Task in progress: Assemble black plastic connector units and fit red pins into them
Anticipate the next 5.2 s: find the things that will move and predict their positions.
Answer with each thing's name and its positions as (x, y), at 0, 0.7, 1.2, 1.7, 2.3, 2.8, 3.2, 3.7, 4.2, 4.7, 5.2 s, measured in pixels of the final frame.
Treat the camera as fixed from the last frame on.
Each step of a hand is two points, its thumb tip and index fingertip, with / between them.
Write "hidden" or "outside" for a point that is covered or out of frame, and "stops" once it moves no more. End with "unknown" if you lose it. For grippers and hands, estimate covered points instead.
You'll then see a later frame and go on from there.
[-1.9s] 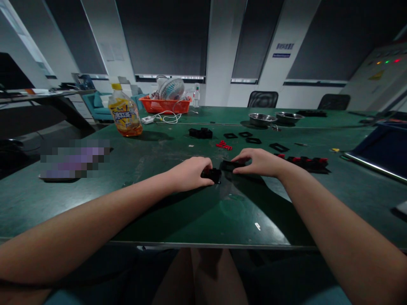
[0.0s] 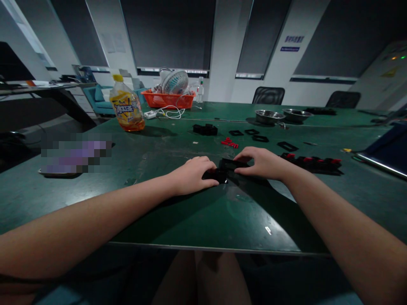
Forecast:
black rectangular plastic frame: (231, 165) (232, 165) (232, 165) (232, 165) (232, 165) (232, 165) (232, 164) (232, 160) (223, 163) (223, 166) (222, 168)
right hand: (235, 171)/(233, 163) (235, 171)/(233, 163) (235, 171)/(233, 164) (235, 170)/(233, 163) (235, 171)/(233, 163) (236, 170)/(234, 163) (236, 171)/(235, 163) (236, 167)/(234, 159) (231, 172)/(228, 163) (230, 176)/(225, 166) (230, 177)/(225, 167)

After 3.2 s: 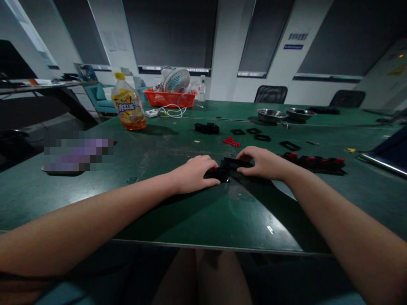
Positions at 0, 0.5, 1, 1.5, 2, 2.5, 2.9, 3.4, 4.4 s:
black rectangular plastic frame: (235, 164) (234, 160) (225, 162) (225, 165) stops
left hand: (219, 183)/(217, 173) (220, 181)/(218, 165) (222, 174)/(219, 151) (223, 176)/(223, 163) (223, 177)/(221, 166) stops
right hand: (239, 170)/(237, 162) (239, 166)/(236, 158) (233, 171)/(230, 162) (232, 175)/(227, 165) stops

